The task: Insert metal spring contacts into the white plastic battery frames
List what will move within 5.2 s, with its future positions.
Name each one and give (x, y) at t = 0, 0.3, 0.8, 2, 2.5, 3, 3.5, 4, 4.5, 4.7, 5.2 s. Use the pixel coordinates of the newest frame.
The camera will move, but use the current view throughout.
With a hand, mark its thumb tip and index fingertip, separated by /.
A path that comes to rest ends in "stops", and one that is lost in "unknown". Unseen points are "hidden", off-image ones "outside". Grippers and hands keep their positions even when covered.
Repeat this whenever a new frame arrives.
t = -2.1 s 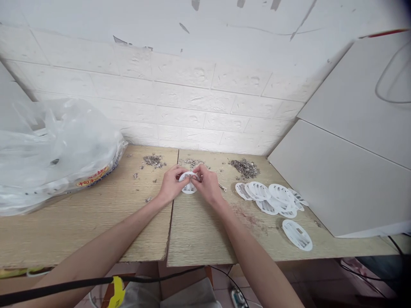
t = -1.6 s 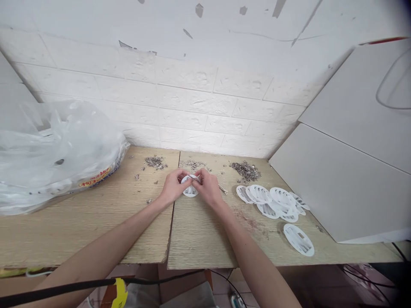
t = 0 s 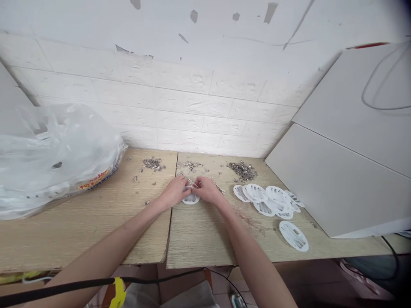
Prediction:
white round plastic battery frame: (191, 195) (189, 187) (186, 187) (188, 193) (189, 193) (184, 183) (185, 182) (190, 180) stops
small thin screwdriver: (217, 187) (215, 180) (211, 169) (217, 187) (217, 187) (199, 176) (200, 173) (199, 173) (204, 170) stops
left hand: (189, 188)/(187, 190) (190, 179)/(189, 180) (192, 181)/(191, 182) (193, 187)/(195, 187) (194, 187)/(195, 188) (189, 177)/(184, 173) (191, 179)/(187, 173) (193, 185)/(192, 171) (190, 173)/(195, 171) stops
right hand: (193, 190)/(195, 189) (192, 181)/(194, 180) (206, 171)/(206, 175) (196, 173)/(194, 175) (197, 173)/(194, 176) (194, 172)/(189, 171) (195, 172)/(191, 172) stops

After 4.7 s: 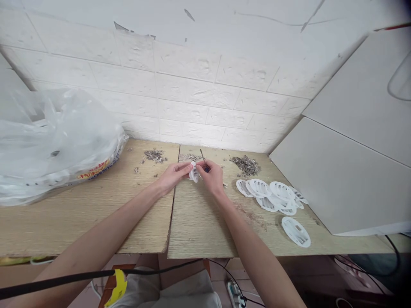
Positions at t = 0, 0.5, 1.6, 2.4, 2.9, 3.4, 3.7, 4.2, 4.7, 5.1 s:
white round plastic battery frame: (193, 172) (193, 171) (192, 174) (191, 175) (194, 171) (194, 172) (195, 172) (192, 170) (189, 168) (184, 165)
small thin screwdriver: (205, 163) (205, 162) (200, 163) (201, 163) (204, 162) (206, 168) (206, 169) (201, 166) (200, 171) (201, 170)
left hand: (194, 165)/(199, 164) (193, 164)/(198, 166) (193, 166)/(190, 168) (194, 166)/(192, 169) (197, 173)/(196, 164) (200, 175)/(198, 165) (200, 176)/(197, 165) (198, 176)/(194, 163) (191, 162)/(195, 165) (182, 154)/(190, 160)
right hand: (197, 166)/(196, 166) (197, 166)/(196, 167) (193, 166)/(193, 169) (193, 166)/(193, 170) (200, 165)/(200, 168) (199, 166)/(200, 170) (198, 166)/(198, 171) (196, 165)/(199, 177) (197, 163)/(195, 173) (201, 169)/(195, 168)

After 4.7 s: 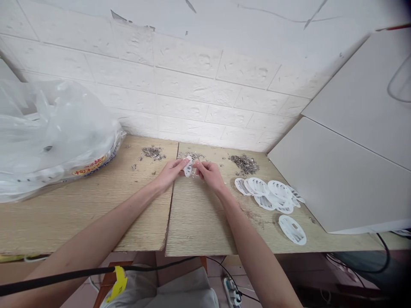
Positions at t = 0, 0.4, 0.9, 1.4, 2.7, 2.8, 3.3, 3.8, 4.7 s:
left hand: (190, 160)/(194, 163) (180, 151)/(189, 158) (182, 152)/(188, 159) (185, 155)/(190, 163) (185, 155)/(188, 163) (185, 156)/(188, 164) (189, 159)/(191, 167) (190, 160)/(190, 168) (185, 155)/(190, 162)
right hand: (196, 161)/(194, 171) (199, 167)/(194, 166) (199, 169)/(194, 172) (200, 169)/(195, 172) (199, 169)/(197, 176) stops

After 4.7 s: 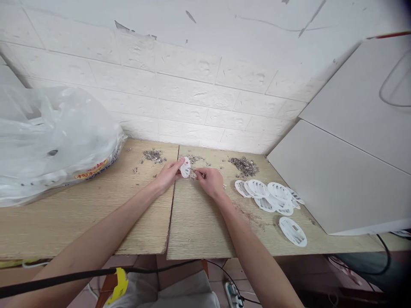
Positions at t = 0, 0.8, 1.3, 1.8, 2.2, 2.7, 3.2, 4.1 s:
white round plastic battery frame: (186, 168) (187, 168) (187, 169) (186, 169) (188, 166) (191, 170) (189, 171) (186, 210)
small thin screwdriver: (200, 173) (199, 173) (197, 173) (195, 173) (201, 173) (207, 169) (201, 175) (208, 168)
left hand: (186, 158)/(190, 165) (186, 160)/(191, 167) (190, 162)/(191, 171) (190, 162)/(191, 169) (188, 160)/(193, 163) (187, 168)/(189, 166) (185, 170)/(188, 169) (187, 203)/(187, 204)
right hand: (197, 172)/(192, 171) (198, 173)/(194, 176) (199, 173)/(196, 179) (198, 174)/(193, 177) (194, 168)/(192, 170) (197, 166)/(196, 165) (193, 171)/(189, 168) (200, 163)/(198, 165)

